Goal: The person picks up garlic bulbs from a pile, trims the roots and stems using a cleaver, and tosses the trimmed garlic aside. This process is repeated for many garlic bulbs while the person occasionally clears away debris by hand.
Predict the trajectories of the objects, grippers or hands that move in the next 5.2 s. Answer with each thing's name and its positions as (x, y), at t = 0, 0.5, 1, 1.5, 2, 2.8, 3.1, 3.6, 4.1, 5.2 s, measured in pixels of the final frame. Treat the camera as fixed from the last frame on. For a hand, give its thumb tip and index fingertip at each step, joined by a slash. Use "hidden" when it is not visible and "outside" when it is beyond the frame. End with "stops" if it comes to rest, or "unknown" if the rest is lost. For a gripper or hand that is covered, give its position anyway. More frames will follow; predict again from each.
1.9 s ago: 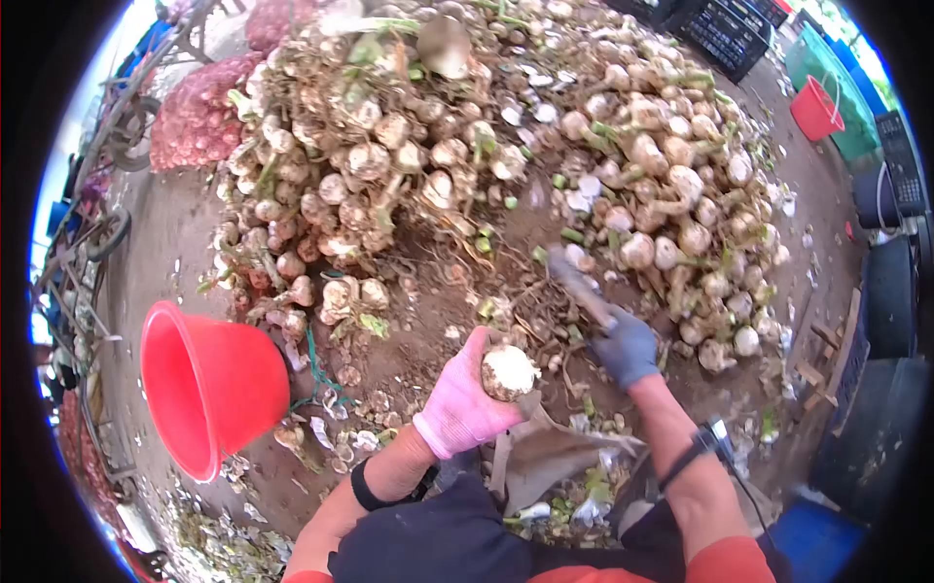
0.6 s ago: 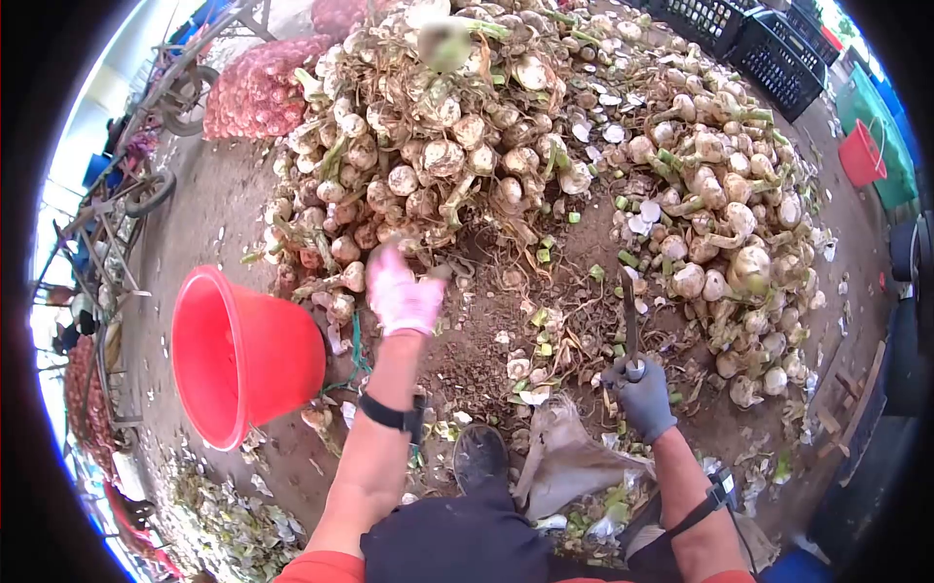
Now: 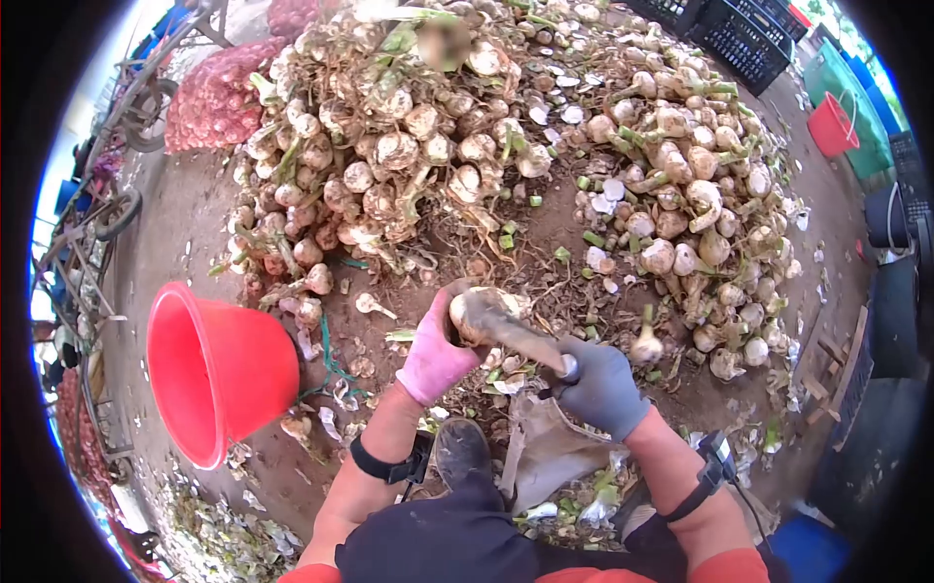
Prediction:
metal cleaver: (514, 334) (499, 380) (600, 311) (611, 279) (503, 379) (612, 292) (576, 331) (553, 353) (614, 296) (521, 394)
large garlic bulb: (479, 312) (511, 337) (507, 341) (540, 353) (526, 334) (504, 360) (501, 321) (495, 339) (779, 199) (774, 376)
garlic bulb with pale green stem: hidden hidden hidden (466, 331) (466, 331) (466, 331) (466, 331) (466, 331) hidden (530, 356)
left hand: (497, 346)/(471, 283) (537, 384)/(512, 305) (548, 381)/(511, 306) (558, 391)/(530, 315) (553, 381)/(520, 300) (538, 375)/(494, 313) (537, 351)/(491, 277) (474, 323)/(505, 318) (524, 339)/(512, 266) (550, 394)/(548, 351)
right hand: (554, 375)/(554, 355) (560, 393)/(566, 374) (603, 359)/(609, 354) (571, 353)/(572, 341) (573, 398)/(569, 376) (605, 337)/(608, 324) (575, 372)/(582, 364) (574, 370)/(580, 357) (584, 359)/(588, 359) (561, 381)/(572, 372)

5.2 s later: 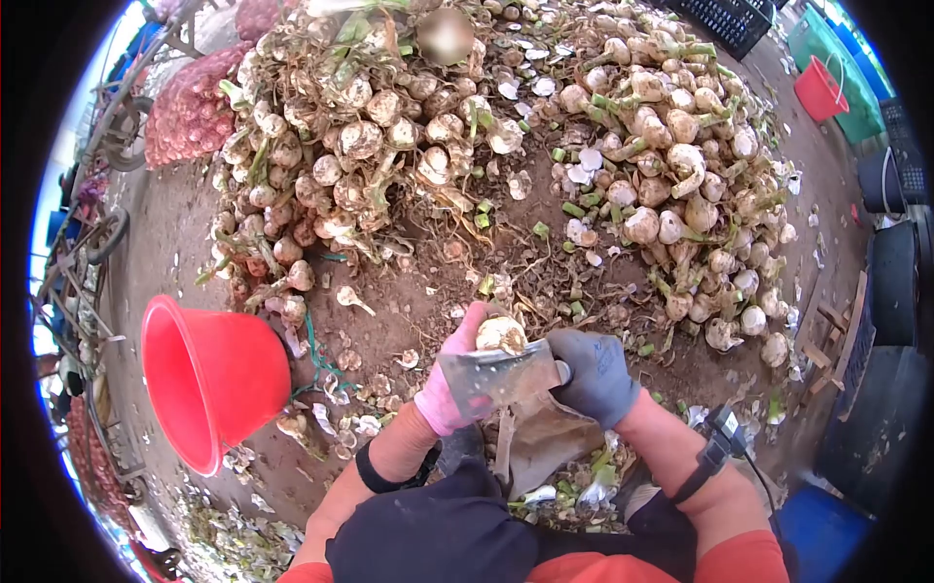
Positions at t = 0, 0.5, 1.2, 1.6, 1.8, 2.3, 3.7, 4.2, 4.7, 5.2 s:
metal cleaver: (501, 377) (546, 300) (582, 280) (568, 285) (567, 277) (569, 281) (546, 309) (492, 340) (499, 378) hidden
garlic bulb with pale green stem: (501, 338) (459, 296) (492, 266) (707, 146) stops
small garlic bulb: (346, 296) (346, 296) (346, 296) (346, 296) (306, 290) hidden hidden hidden hidden hidden
brownish garlic bulb: (301, 274) (301, 274) (301, 274) (301, 274) (301, 274) hidden (453, 331) (475, 308) (497, 337) (645, 197)
left hand: (528, 377)/(523, 331) (494, 315)/(471, 275) (517, 296)/(491, 235) (375, 304)/(352, 288) (324, 294)/(315, 276) (312, 266)/(273, 237) (482, 354)/(455, 300) (508, 351)/(476, 278) (527, 373)/(498, 317) (528, 286)/(491, 204)
right hand: (541, 361)/(553, 351) (559, 348)/(563, 335) (567, 345)/(571, 343) (552, 351)/(558, 345) (549, 345)/(557, 343) (548, 343)/(555, 341) (557, 355)/(562, 350) (543, 366)/(540, 349) (525, 365)/(543, 358) (566, 348)/(563, 338)

